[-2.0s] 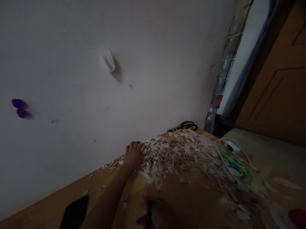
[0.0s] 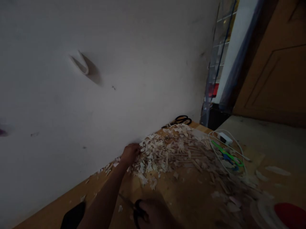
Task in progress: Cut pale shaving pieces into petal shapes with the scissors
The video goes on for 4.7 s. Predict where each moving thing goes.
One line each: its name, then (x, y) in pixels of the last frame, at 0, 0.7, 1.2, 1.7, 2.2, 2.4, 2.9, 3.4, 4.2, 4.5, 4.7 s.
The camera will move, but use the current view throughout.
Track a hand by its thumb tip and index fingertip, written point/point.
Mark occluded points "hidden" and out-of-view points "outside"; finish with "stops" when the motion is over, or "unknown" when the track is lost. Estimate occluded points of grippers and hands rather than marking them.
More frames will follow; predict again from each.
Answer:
black-handled scissors: (135, 209) (137, 209) (145, 194) (158, 190) (152, 197) (150, 200) (144, 221) (147, 218) (148, 212) stops
pale shaving piece: hidden hidden hidden (136, 191) (139, 203) (127, 201) (121, 205) (124, 204) (128, 203) (127, 204) (126, 204)
right hand: (136, 217)/(137, 219) (136, 216)/(137, 219) (146, 201)/(145, 190) (150, 191)/(151, 182) (144, 204)/(146, 201) (148, 205)/(147, 209) outside/(144, 225) (147, 226)/(145, 224) (149, 223)/(148, 221) stops

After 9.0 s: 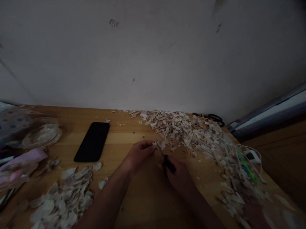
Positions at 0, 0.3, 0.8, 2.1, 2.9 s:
left hand: (157, 146)/(157, 146) (158, 146)/(157, 148) (159, 147)/(156, 148) (158, 146)/(157, 150) (154, 149)/(154, 155)

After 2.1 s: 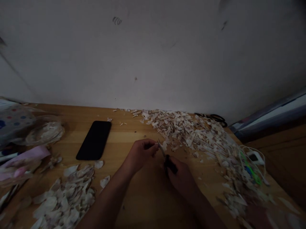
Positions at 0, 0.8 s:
left hand: (160, 146)/(159, 149) (156, 149)/(156, 154)

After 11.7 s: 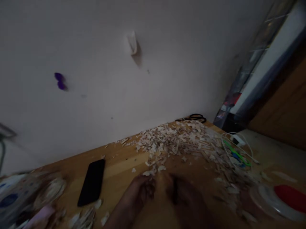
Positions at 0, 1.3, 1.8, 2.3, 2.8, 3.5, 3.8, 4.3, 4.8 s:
black-handled scissors: (175, 188) (150, 202) (150, 206) (151, 206) (162, 190) (145, 213) stops
pale pointed shaving piece: hidden (131, 193) (132, 198) (132, 198) (126, 196) (122, 204) (125, 204) (123, 205) (128, 201)
left hand: (153, 176)/(152, 180) (128, 195)/(128, 194) (130, 196)/(130, 196) (132, 198)/(133, 201) (126, 194)/(124, 190) (126, 197)/(123, 193) (129, 199)/(126, 194) (127, 200)/(124, 201) (132, 201)/(130, 196)
right hand: (173, 192)/(167, 180) (150, 215)/(149, 212) (150, 218)/(152, 219) (152, 215)/(153, 220) (155, 191)/(153, 184) (143, 225)/(145, 224) (144, 223)/(146, 223) (144, 225)/(146, 227) (144, 222)/(145, 224)

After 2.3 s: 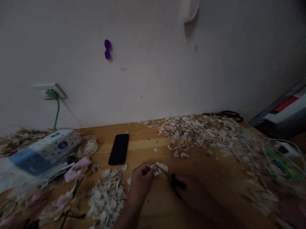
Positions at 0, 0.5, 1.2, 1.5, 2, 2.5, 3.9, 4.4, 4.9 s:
black-handled scissors: (172, 179) (186, 169) (167, 182) stops
pale pointed shaving piece: (157, 168) (151, 165) (148, 170) (151, 171) (149, 170) (154, 169) hidden (152, 168) (151, 168)
left hand: (157, 167)/(157, 170) (152, 163)/(148, 160) (153, 165)/(148, 161) (155, 167)/(150, 164) (153, 167)/(149, 168) (158, 169)/(155, 166) unknown
right hand: (173, 186)/(173, 190) (180, 168)/(175, 163) (166, 190)/(166, 190) (166, 189)/(167, 190) (166, 191)/(167, 193) (166, 188)/(166, 190) (168, 188)/(168, 189) stops

